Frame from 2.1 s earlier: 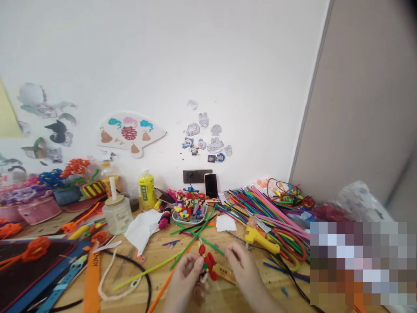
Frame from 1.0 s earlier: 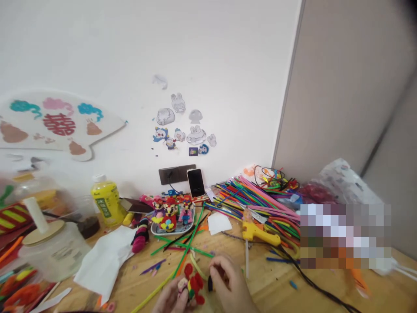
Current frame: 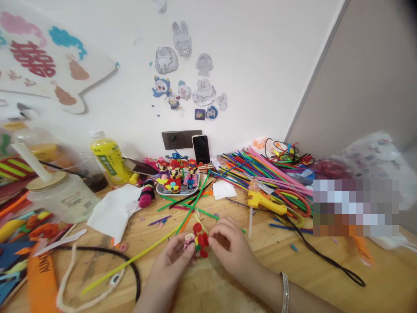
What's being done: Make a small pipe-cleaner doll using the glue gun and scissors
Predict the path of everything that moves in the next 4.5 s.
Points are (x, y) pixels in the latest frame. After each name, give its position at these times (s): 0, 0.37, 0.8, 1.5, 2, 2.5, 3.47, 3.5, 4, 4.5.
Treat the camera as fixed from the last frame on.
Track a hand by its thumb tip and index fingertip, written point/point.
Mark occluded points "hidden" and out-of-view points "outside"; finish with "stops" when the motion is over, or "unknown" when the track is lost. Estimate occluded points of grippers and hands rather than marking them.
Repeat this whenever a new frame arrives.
left hand: (198, 242)/(196, 239) (200, 242)/(196, 239) (199, 244)/(196, 240) (196, 244)/(196, 239) (199, 244)/(198, 239) (199, 244)/(199, 240) (198, 247)/(198, 241) (197, 246)/(197, 241) (194, 245)/(193, 237) (196, 242)/(190, 253)
right hand: (211, 238)/(211, 244) (211, 238)/(211, 247) (210, 239)/(210, 248) (207, 247)/(205, 238) (206, 250)/(205, 242) (206, 251)/(206, 242) (207, 255)/(206, 240) (208, 254)/(207, 236) (208, 240)/(210, 245) (212, 236)/(214, 247)

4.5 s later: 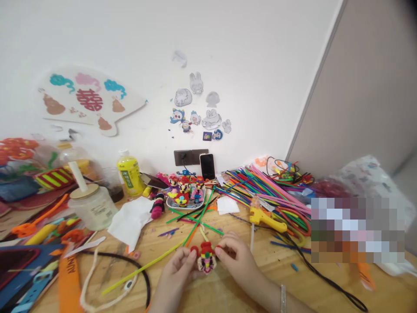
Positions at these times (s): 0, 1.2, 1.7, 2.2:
right hand: (216, 247)/(218, 259) (214, 253)/(210, 263) (215, 250)/(215, 262) (212, 254)/(216, 260)

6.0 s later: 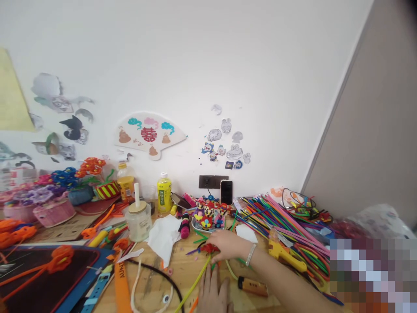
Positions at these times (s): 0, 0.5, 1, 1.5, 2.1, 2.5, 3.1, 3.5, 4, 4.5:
small red pipe-cleaner doll: (208, 248) (215, 249) (212, 256) (226, 255) (236, 257) (232, 261) stops
short dark red pipe-cleaner piece: hidden (216, 259) (209, 263) (205, 264) (233, 290) stops
left hand: (220, 301)/(226, 281) (217, 270)/(214, 261) (218, 268)/(220, 281) (213, 266)/(204, 252) (233, 265)/(230, 264) (234, 270)/(230, 272) (229, 270)/(226, 267) (229, 272)/(227, 273) (229, 269)/(228, 271) (234, 271)/(230, 277)
right hand: (211, 263)/(206, 250) (216, 240)/(211, 246) (213, 247)/(212, 251) (231, 240)/(224, 250) (244, 272)/(232, 253) (239, 270)/(231, 263) stops

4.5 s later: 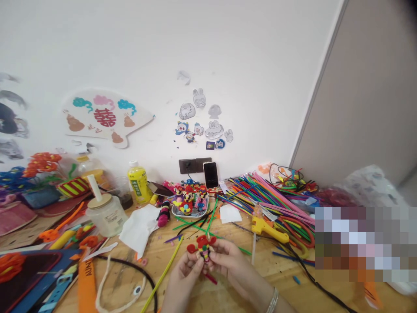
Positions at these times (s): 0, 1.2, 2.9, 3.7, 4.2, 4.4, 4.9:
small red pipe-cleaner doll: (203, 248) (184, 248) (184, 245) (190, 238) (190, 239) (186, 237) (188, 236)
large scissors with red and yellow handles: hidden hidden (263, 227) (235, 252) stops
left hand: (205, 258)/(204, 263) (192, 248)/(188, 241) (190, 249)/(184, 239) (199, 240)/(188, 225) (196, 246)/(189, 226) (195, 241)/(188, 224) (197, 239)/(188, 224)
right hand: (209, 254)/(205, 248) (232, 267)/(221, 256) (255, 227)/(258, 213) (240, 265)/(243, 239) (246, 266)/(254, 240) (248, 265)/(254, 241) (250, 265)/(253, 247)

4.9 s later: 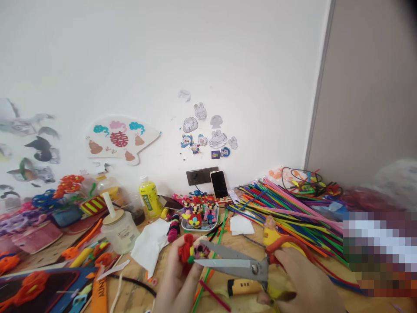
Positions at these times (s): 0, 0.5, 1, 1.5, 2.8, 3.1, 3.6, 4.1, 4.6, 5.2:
small red pipe-cleaner doll: (193, 250) (183, 251) (183, 257) (182, 254) (189, 262) (190, 261) (192, 270) (194, 268) (200, 275) (202, 276)
large scissors with red and yellow handles: (251, 268) (249, 272) (251, 278) (249, 273) (252, 277) (253, 276) (253, 276) (255, 279) (255, 281) (254, 286)
left hand: (202, 254)/(194, 238) (194, 252)/(184, 240) (194, 259)/(186, 244) (193, 257)/(185, 241) (196, 263)/(197, 247) (199, 264)/(200, 248) (200, 273)/(203, 254) (208, 271)/(206, 254) (215, 284)/(213, 265) (220, 286)/(214, 266)
right hand: (269, 286)/(270, 264) (271, 287)/(269, 265) (266, 299)/(266, 269) (272, 301)/(268, 284) (276, 297)/(272, 281) (271, 298)/(276, 284) (270, 289)/(274, 275) (267, 291)/(277, 279) (267, 282)/(273, 269) (267, 293)/(280, 287)

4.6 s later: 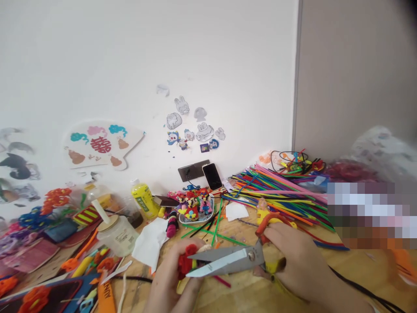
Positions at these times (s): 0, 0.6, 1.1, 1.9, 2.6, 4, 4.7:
small red pipe-cleaner doll: (190, 260) (191, 260) (194, 249) (190, 256) (191, 264) (196, 263) (188, 244)
large scissors with red and yellow handles: (246, 256) (246, 261) (258, 242) (248, 252) (248, 258) (248, 259) (258, 236)
left hand: (204, 264)/(203, 250) (207, 265)/(204, 250) (202, 255)/(195, 240) (194, 263)/(191, 246) (194, 267)/(195, 255) (212, 271)/(206, 262) (188, 235)/(191, 233)
right hand: (257, 256)/(261, 243) (256, 265)/(269, 258) (254, 254)/(269, 250) (258, 253)/(265, 242) (257, 257)/(261, 241) (266, 251)/(270, 258) (251, 245)/(255, 242)

